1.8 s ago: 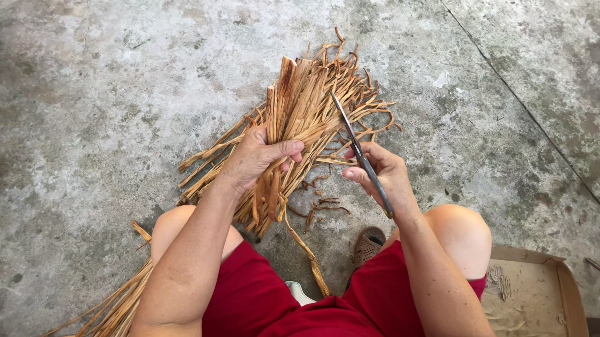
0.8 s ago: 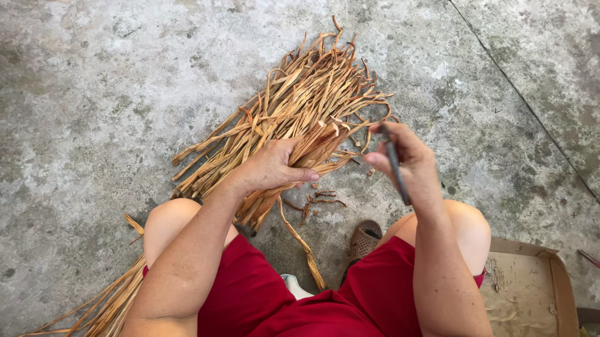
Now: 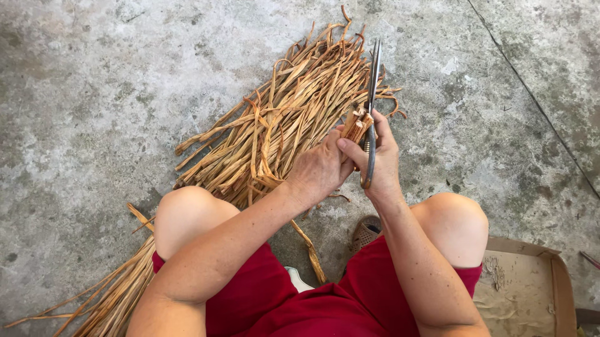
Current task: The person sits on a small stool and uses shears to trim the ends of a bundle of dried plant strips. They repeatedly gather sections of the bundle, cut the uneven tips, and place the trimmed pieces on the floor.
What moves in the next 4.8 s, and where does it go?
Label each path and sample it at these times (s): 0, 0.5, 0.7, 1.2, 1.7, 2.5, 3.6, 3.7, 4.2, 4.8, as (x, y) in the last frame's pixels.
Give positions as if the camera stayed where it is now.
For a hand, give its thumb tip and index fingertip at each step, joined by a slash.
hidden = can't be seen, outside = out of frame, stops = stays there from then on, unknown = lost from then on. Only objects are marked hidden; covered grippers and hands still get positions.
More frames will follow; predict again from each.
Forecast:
metal shears: (370, 114) (512, 100) (468, 117) (354, 166) (327, 199) (349, 163) (334, 167) (350, 159) (340, 166) (346, 166)
small bunch of dried plant strips: (323, 154) (385, 129) (358, 142) (240, 115) (226, 140) (252, 132) (270, 155) (270, 151) (272, 153) (275, 163)
left hand: (355, 153)/(341, 133) (385, 206)/(379, 200) (328, 130)/(365, 135) (181, 39)/(195, 37) (175, 47)/(198, 42) (270, 118)/(280, 118) (299, 151)/(300, 143) (294, 145)/(293, 136) (289, 131)/(293, 99) (298, 149)/(305, 121)
right hand: (341, 140)/(363, 108) (455, 103)/(471, 97) (412, 131)/(428, 116) (337, 181)/(332, 177) (314, 213)/(315, 211) (341, 188)/(337, 151) (333, 181)/(320, 169) (344, 172)/(333, 160) (329, 194)/(342, 157) (334, 194)/(347, 161)

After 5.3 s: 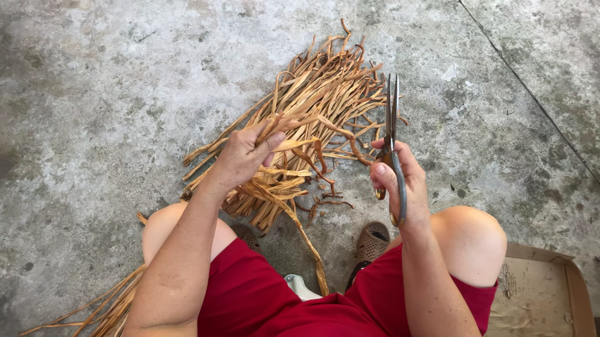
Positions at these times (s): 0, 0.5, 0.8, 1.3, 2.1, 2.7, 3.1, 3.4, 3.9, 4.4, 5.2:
metal shears: (390, 148) (361, 162) (417, 145) (345, 162) (314, 195) (318, 173) (344, 160) (352, 157) (315, 149) (461, 116) outside
small bunch of dried plant strips: (262, 159) (267, 170) (243, 156) (247, 156) (223, 146) (227, 159) (218, 155) (215, 144) (282, 150) (378, 143) (459, 91)
left hand: (283, 136)/(288, 128) (294, 156)/(303, 147) (256, 116)/(274, 121) (255, 113)/(275, 120) (214, 96)/(243, 104) (230, 123)/(250, 127) (225, 108)/(250, 119) (208, 93)/(236, 93) (277, 99)/(298, 83) (367, 187)/(368, 140) (472, 79)/(466, 85)
right hand: (372, 166)/(374, 147) (348, 178)/(349, 159) (402, 153)/(399, 139) (344, 172)/(331, 161) (314, 198)/(303, 197) (327, 170)/(306, 172) (348, 158)/(332, 161) (329, 170)/(332, 154) (289, 172)/(308, 143) (437, 79)/(442, 87) outside

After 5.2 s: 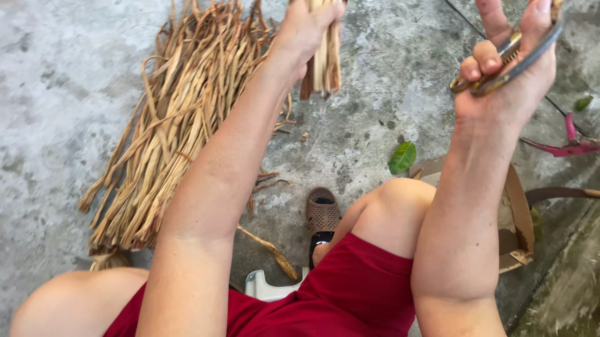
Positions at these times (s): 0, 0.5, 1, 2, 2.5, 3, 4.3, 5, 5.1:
metal shears: (520, 51) (533, 64) (486, 71) (345, 58) (333, 64) (321, 68) (161, 127) (160, 120) (152, 122)
small bunch of dried plant strips: (323, 37) (361, 67) (341, 92) (277, 164) stops
bunch of wide dried plant strips: hidden hidden hidden hidden hidden hidden (129, 140) (148, 146) (143, 146)
single long dried plant strip: (239, 227) (239, 227) (239, 227) (194, 241) (180, 205) outside stops
left hand: (346, 8)/(343, 16) (343, 136)/(331, 124) (322, 165)/(307, 142) (222, 187)/(207, 172) (236, 187)/(203, 179) (228, 202)/(220, 194) (146, 128)/(161, 111) (143, 126)/(165, 122) (130, 124)/(159, 118)
right hand: (544, 17)/outside (544, 55)/(532, 46) (507, 53)/(491, 50) (336, 27)/(332, 33) (321, 33)/(323, 40) (307, 40)/(303, 34) (177, 170)/(168, 121) (188, 146)/(164, 114) (168, 149)/(154, 120)

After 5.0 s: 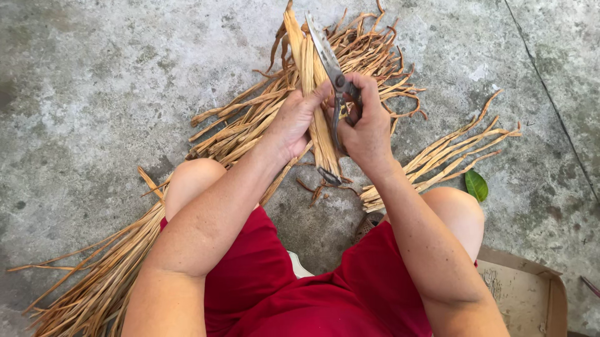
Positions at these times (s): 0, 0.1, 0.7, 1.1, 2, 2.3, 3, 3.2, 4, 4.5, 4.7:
metal shears: (338, 84) (340, 82) (392, 87) (361, 103) (371, 91) (362, 112) (423, 84) (401, 92) (406, 84) (429, 76) (421, 74)
bunch of wide dried plant strips: (314, 98) (314, 96) (302, 88) (292, 84) (291, 77) (290, 78) (337, 112) (324, 129) (314, 114) (314, 117) (306, 111)
left hand: (325, 82)/(333, 88) (318, 76)/(330, 84) (307, 66)/(317, 67) (300, 59)/(307, 57) (294, 57)/(301, 62) (290, 56)/(297, 61) (345, 125)/(332, 93) (350, 154)/(353, 136) (340, 127)/(318, 104) (329, 118)/(337, 106) (322, 111)/(325, 94)
right hand: (340, 114)/(348, 82) (332, 107)/(345, 81) (353, 119)/(380, 84) (346, 138)/(350, 107) (338, 123)/(361, 94) (324, 151)/(365, 85) (372, 111)/(395, 81) (357, 117)/(375, 85) (363, 98)/(387, 80) (380, 96)/(402, 74) (379, 95)/(395, 64)

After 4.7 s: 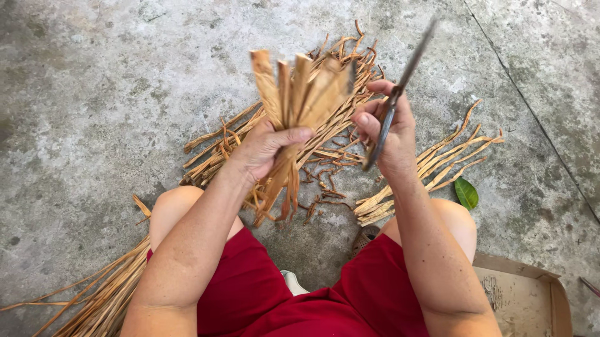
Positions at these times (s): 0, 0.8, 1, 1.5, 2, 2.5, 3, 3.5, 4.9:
metal shears: (396, 94) (349, 135) (348, 131) (358, 129) (351, 137) (370, 116) (369, 132) (385, 110) (428, 91)
bunch of wide dried plant strips: (292, 133) (266, 132) (259, 131) (251, 129) (272, 151) (273, 154) (281, 163) (280, 148) (325, 136)
left hand: (307, 132)/(310, 116) (288, 134)/(291, 112) (284, 131)/(286, 111) (274, 129)/(274, 110) (293, 154)/(296, 123) (298, 159)/(298, 143) (306, 174)/(302, 151) (307, 147)/(300, 126) (344, 142)/(377, 152)
right hand: (359, 115)/(372, 86) (330, 159)/(332, 124) (330, 151)/(334, 128) (339, 146)/(344, 134) (336, 160)/(340, 131) (349, 137)/(357, 112) (344, 148)/(355, 108) (365, 125)/(370, 99) (376, 114)/(415, 84)

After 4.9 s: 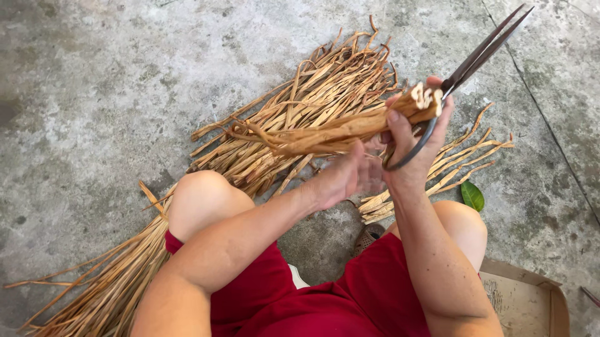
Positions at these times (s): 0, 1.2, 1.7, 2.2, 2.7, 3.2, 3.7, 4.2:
metal shears: (446, 90) (447, 132) (349, 148) (351, 150) (357, 154) (362, 145) (399, 142) (404, 140)
bunch of wide dried plant strips: (337, 131) (227, 106) (287, 131) (292, 131) (293, 135) (308, 143) (267, 127) (259, 136)
left hand: (357, 139)/(388, 150) (211, 43)/(237, 54) (310, 114)/(313, 125) (319, 123)/(319, 131) (323, 130)/(320, 137) (333, 151)/(318, 139) (282, 119)/(300, 127) (281, 127)/(290, 140)
right hand: (390, 111)/(433, 82) (427, 127)/(438, 123) (334, 175)/(350, 138) (336, 176)/(353, 137) (342, 174)/(358, 141) (343, 173)/(365, 135) (391, 159)/(382, 135) (387, 159)/(386, 132)

